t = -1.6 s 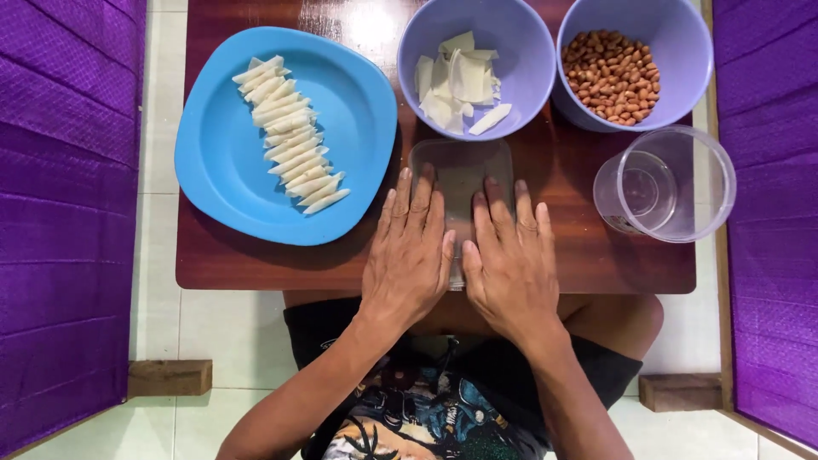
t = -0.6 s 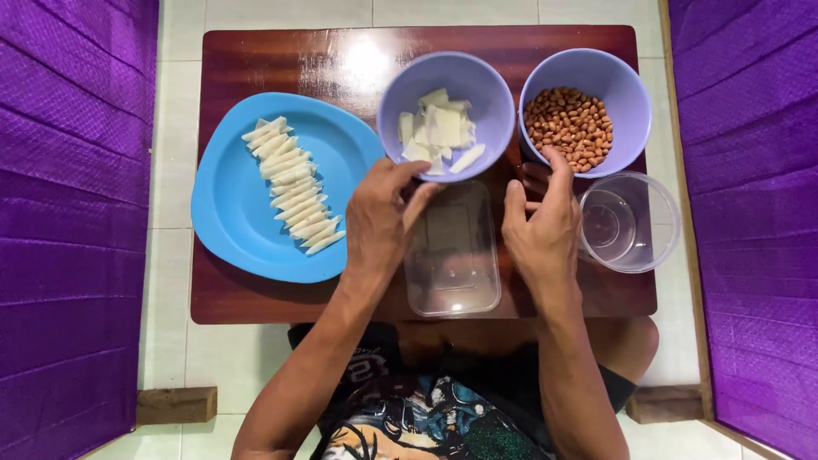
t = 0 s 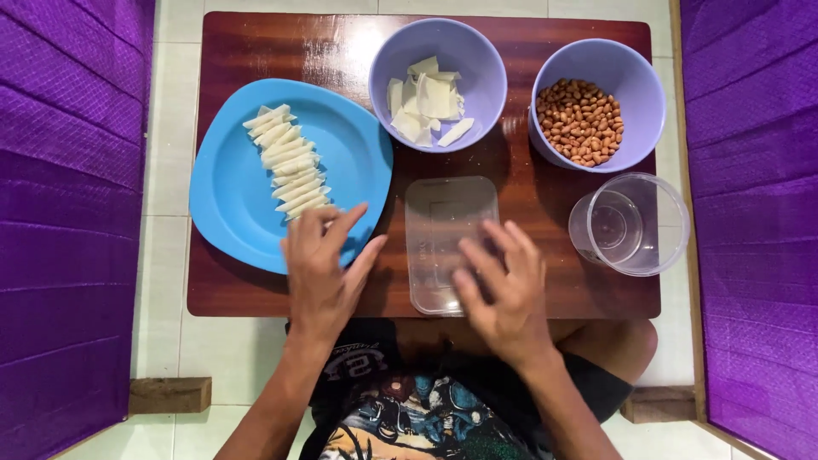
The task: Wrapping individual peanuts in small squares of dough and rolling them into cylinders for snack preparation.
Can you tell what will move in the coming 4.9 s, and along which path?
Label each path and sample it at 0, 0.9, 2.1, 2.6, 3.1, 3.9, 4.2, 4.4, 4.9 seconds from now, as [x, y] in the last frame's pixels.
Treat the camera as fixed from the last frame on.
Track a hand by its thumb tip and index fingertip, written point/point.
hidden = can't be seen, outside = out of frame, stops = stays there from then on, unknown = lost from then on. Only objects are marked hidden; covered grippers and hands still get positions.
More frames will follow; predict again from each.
purple bowl of dough squares: [437, 84] [437, 84] [448, 89] [448, 126] [446, 126] [443, 107] stops
stack of dough squares: hidden hidden hidden [438, 120] [503, 93] [482, 107] [481, 112] [480, 115] [477, 123]
left hand: [387, 239]/[367, 207] [412, 148]/[395, 114] [395, 126]/[363, 71] [411, 185]/[387, 133] [407, 179]/[386, 131] [393, 145]/[379, 117] [467, 134]/[473, 113] [465, 132]/[472, 116] [454, 127]/[468, 124]
right hand: [454, 274]/[459, 243] [516, 183]/[573, 131] [467, 131]/[461, 117] [440, 137]/[445, 135] [499, 111]/[504, 109] [502, 117]/[491, 99] [483, 127]/[480, 115] [476, 132]/[482, 108] [474, 140]/[489, 110]

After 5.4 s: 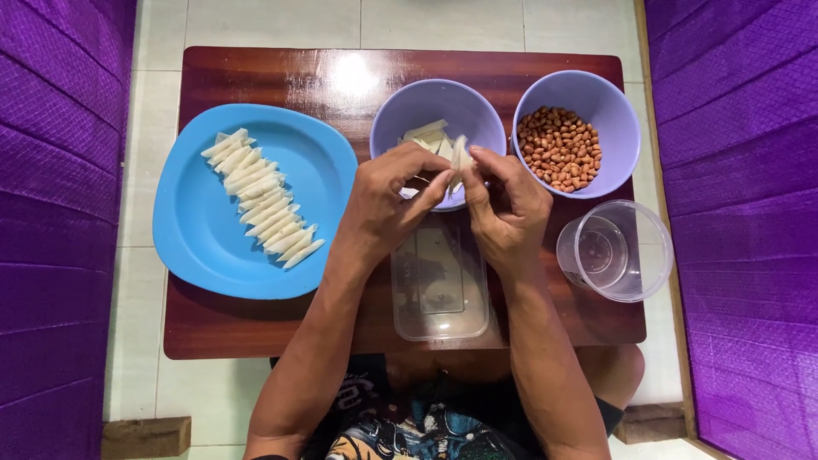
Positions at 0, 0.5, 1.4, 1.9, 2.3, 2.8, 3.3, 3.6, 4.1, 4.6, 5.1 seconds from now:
single thin dough square: [454, 166] [401, 169] [424, 249] [441, 251] [442, 244] [441, 252] [454, 250] [454, 249] [452, 250] [450, 275] [442, 277]
stack of dough squares: [464, 158] [440, 167] [421, 182] stops
left hand: [450, 169]/[456, 169] [386, 158]/[393, 163] [429, 240]/[438, 233] [431, 244]/[437, 235] [438, 245]/[437, 256] [440, 249]/[443, 237] [444, 252]/[445, 241] [441, 250]/[442, 255] [435, 252]/[432, 268] [427, 291]/[424, 277] [433, 304]/[428, 281]
right hand: [462, 171]/[470, 150] [462, 158]/[469, 131] [438, 238]/[443, 224] [453, 236]/[455, 231] [470, 238]/[454, 237] [458, 238]/[454, 241] [452, 243]/[452, 245] [454, 243]/[453, 241] [459, 244]/[471, 224] [458, 285]/[459, 275] [454, 287]/[451, 280]

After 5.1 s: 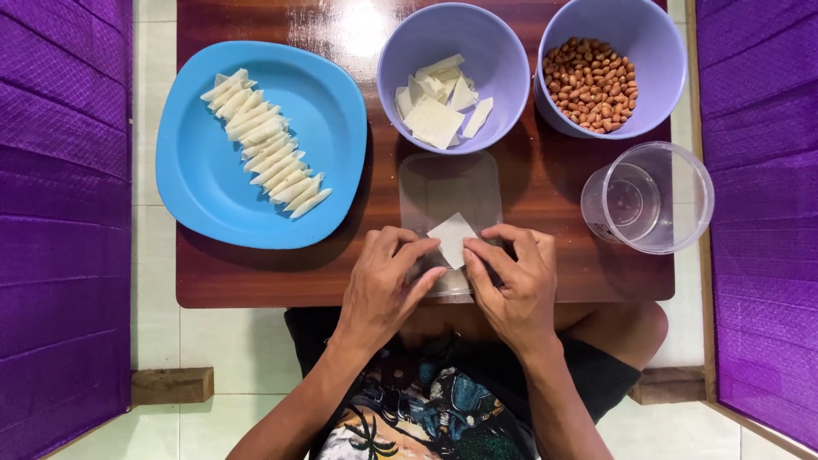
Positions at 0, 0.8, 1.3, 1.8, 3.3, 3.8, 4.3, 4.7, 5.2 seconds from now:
purple bowl of dough squares: [452, 78] [452, 78] [426, 68] stops
single thin dough square: [452, 239] [454, 250] [454, 250] [454, 250] [454, 232] [473, 253] [473, 253] [473, 253] [457, 231]
left hand: [442, 267]/[438, 243] [436, 263]/[431, 230] [434, 146]/[422, 134] [429, 233]/[423, 213] [445, 258]/[441, 239] [517, 173]/[541, 157] [551, 121]/[568, 102] [545, 149]/[564, 130] [447, 260]/[449, 250]
right hand: [465, 250]/[463, 242] [479, 254]/[477, 238] [521, 179]/[586, 125] [467, 258]/[467, 243] [459, 246]/[460, 238] [564, 190]/[557, 177] [582, 110]/[579, 90] [597, 109]/[596, 96] [467, 252]/[461, 247]

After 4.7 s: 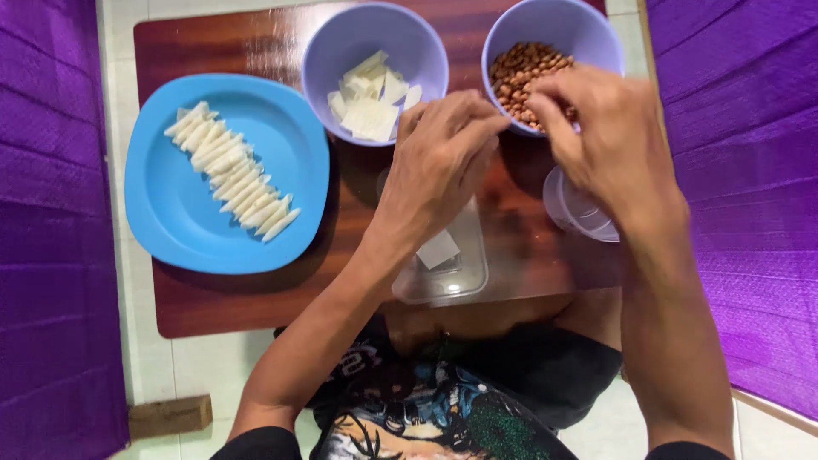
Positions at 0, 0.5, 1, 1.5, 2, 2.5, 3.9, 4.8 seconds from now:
single thin dough square: [436, 248] [425, 229] [427, 229] stops
left hand: [493, 142]/[507, 122] [421, 258]/[421, 249] [423, 252]/[421, 250] [423, 251]/[422, 244] [424, 250]/[423, 247] [422, 251]/[424, 240] [422, 247]/[424, 242] [427, 242]/[427, 234]
right hand: [537, 99]/[535, 88] [438, 248]/[432, 245] [437, 258]/[433, 246] [437, 248]/[433, 246] [438, 253]/[433, 251] [436, 250]/[433, 243] [433, 244]/[435, 240] [435, 242]/[437, 239]

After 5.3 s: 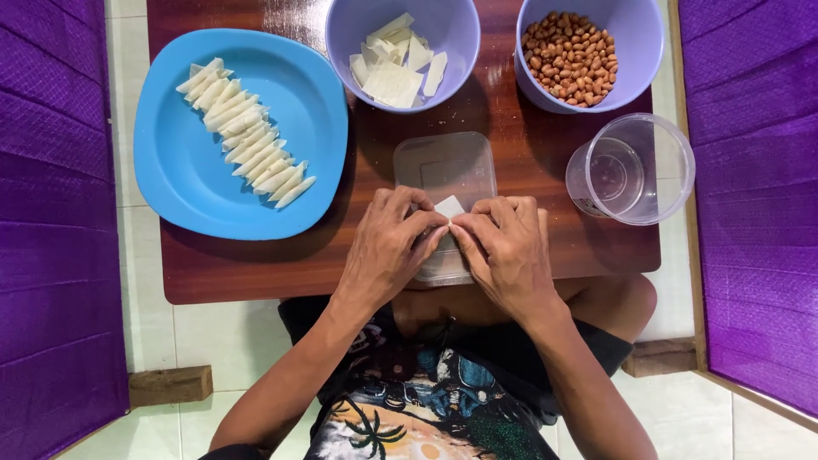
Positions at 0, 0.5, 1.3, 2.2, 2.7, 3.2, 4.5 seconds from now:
single thin dough square: [449, 211] [448, 212] [448, 211] [435, 212] [427, 206] [412, 194] [408, 215]
left hand: [441, 226]/[441, 224] [443, 226]/[439, 226] [442, 222]/[442, 220] [444, 221]/[439, 193] [430, 213]/[424, 209] [424, 202]/[414, 199] [420, 225]/[422, 210]
right hand: [452, 226]/[456, 226] [454, 227]/[457, 227] [456, 223]/[455, 223] [451, 214]/[447, 207] [439, 214]/[431, 208] [429, 215]/[409, 183] [420, 224]/[413, 225]

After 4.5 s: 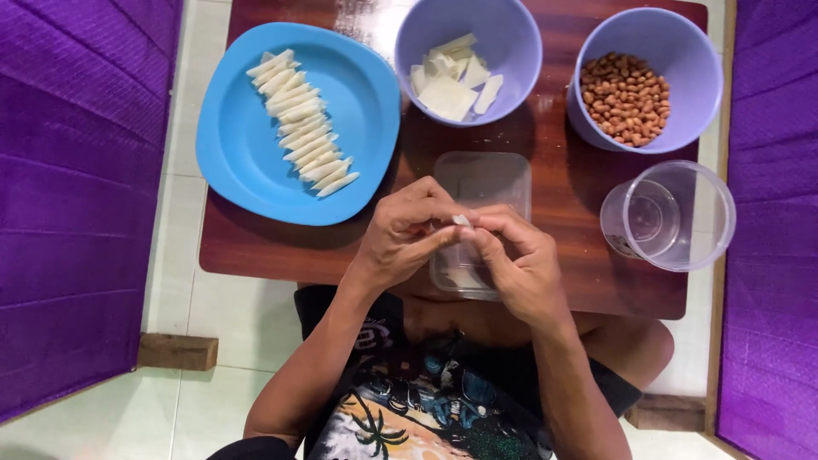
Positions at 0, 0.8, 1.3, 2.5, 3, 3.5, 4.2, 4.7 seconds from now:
purple bowl of dough squares: [468, 56] [468, 56] [468, 56] [468, 56] [468, 56] [468, 56] [467, 89] [490, 110]
single thin dough square: [461, 221] [504, 211] [487, 219] [334, 191] [337, 191] [331, 195] stops
left hand: [470, 232]/[474, 218] [500, 233]/[500, 233] [483, 235]/[477, 194] [330, 198]/[329, 195] [326, 194]/[327, 192] [411, 211]/[415, 200] [413, 140]/[372, 97] [437, 155]/[413, 107]
right hand: [467, 232]/[459, 232] [505, 216]/[485, 212] [495, 229]/[486, 219] [331, 180]/[347, 187] [356, 181]/[344, 189] [476, 160]/[465, 131] [485, 176]/[476, 163] [488, 142]/[493, 126]

